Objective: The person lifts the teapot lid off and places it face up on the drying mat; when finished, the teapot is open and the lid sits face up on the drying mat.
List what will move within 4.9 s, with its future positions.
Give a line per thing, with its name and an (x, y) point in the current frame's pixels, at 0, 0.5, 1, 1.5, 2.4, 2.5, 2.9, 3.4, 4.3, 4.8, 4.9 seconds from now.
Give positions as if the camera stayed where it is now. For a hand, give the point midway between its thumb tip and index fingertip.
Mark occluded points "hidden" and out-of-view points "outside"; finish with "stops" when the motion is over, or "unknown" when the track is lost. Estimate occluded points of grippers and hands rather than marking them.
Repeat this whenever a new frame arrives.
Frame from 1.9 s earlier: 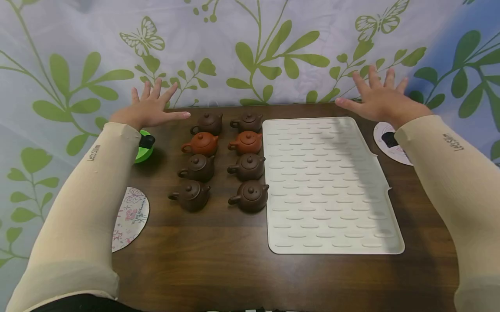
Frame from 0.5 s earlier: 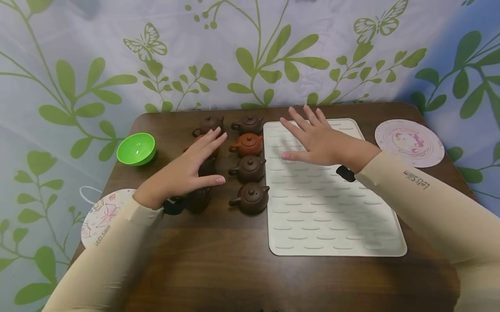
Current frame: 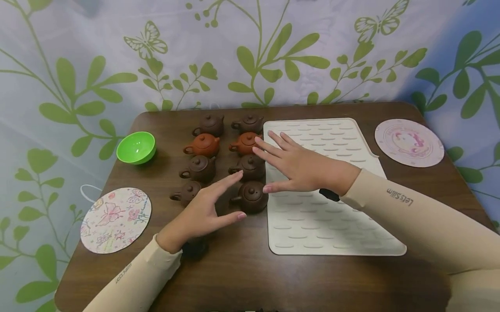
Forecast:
dark brown teapot lid: (252, 192) (252, 192) (252, 192) (249, 194) (249, 194) (249, 194) (249, 194) (249, 193) (256, 176) (261, 162) (268, 156)
right hand: (263, 169) (255, 191) (250, 195) (251, 192) (251, 193) (251, 193) (251, 193) (250, 193) (257, 176) (264, 163) (268, 157)

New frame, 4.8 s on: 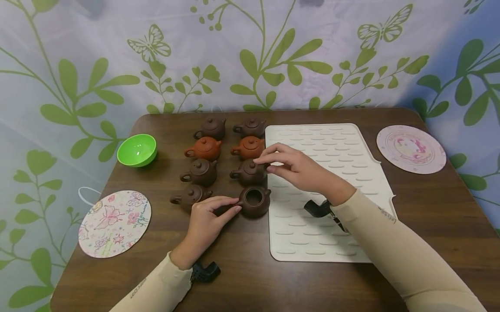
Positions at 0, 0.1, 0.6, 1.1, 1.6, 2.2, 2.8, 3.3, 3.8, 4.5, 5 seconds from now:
dark brown teapot lid: (264, 166) (271, 160) (286, 154) (298, 147) (314, 138) (324, 136) (344, 135) (343, 140) stops
right hand: (266, 167) (271, 161) (286, 155) (299, 145) (316, 134) (327, 132) (347, 131) (345, 137) (346, 139) (350, 137) (350, 134)

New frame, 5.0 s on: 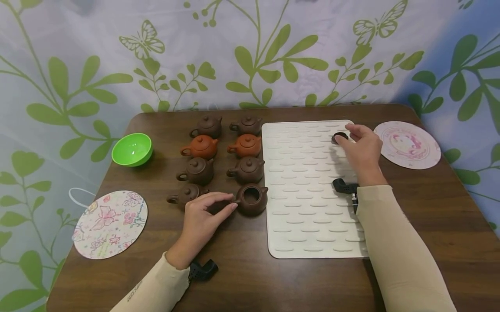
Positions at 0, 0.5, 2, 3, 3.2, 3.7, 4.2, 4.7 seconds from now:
dark brown teapot lid: (249, 165) (249, 165) (250, 165) (250, 166) (250, 165) (250, 166) (251, 163) (257, 149)
left hand: (239, 202) (234, 182) (236, 168) stops
right hand: (346, 130) (319, 130) (249, 163) (250, 164) (250, 164) (250, 163) (251, 161) (255, 142)

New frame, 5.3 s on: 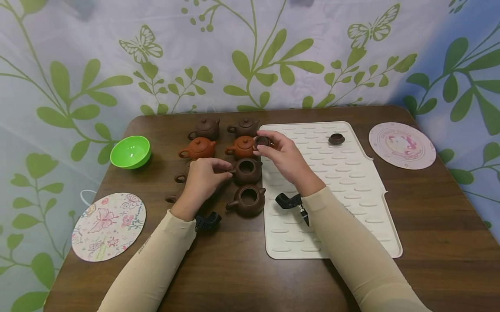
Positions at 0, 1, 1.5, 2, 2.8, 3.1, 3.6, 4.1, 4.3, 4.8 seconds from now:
dark brown teapot lid: (263, 142) (282, 138) (317, 119) (328, 126) (328, 128) (328, 128) (330, 128) stops
left hand: (234, 171) (234, 171) (234, 170) (234, 170) (234, 170) (234, 170) (234, 169) (233, 149) (235, 138) (237, 139)
right hand: (261, 139) (281, 136) (315, 117) (328, 125) (330, 127) (331, 126) (332, 124) (333, 116) (317, 108) (253, 125)

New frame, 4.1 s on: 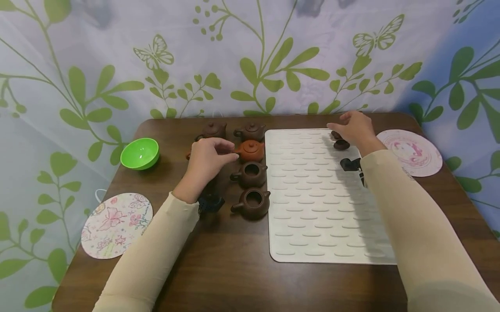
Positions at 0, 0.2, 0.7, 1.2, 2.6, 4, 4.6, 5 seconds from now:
orange-red teapot lid: (251, 146) (251, 146) (251, 146) (249, 146) (250, 147) (249, 137) (259, 133) (273, 133)
left hand: (240, 152) (242, 142) (243, 143) (241, 150) stops
right hand: (337, 122) (322, 114) (260, 129) (251, 145) (252, 144) (250, 131) (259, 131) (271, 131)

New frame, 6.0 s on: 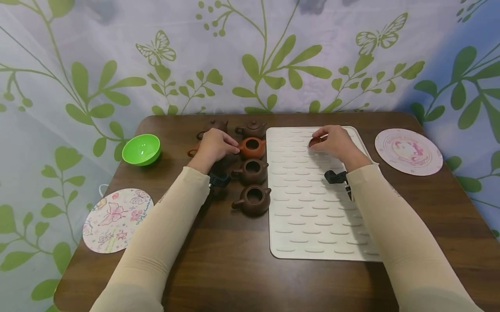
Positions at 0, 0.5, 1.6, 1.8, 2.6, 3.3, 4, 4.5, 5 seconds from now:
dark brown teapot lid: hidden hidden hidden hidden hidden hidden (251, 128) (252, 128) (261, 119)
left hand: (242, 150) (241, 150) (242, 150) (243, 151) (244, 139) (243, 129) stops
right hand: (315, 142) (316, 144) (314, 137) (313, 133) (293, 128) (256, 120) (252, 123) (254, 123) (259, 117)

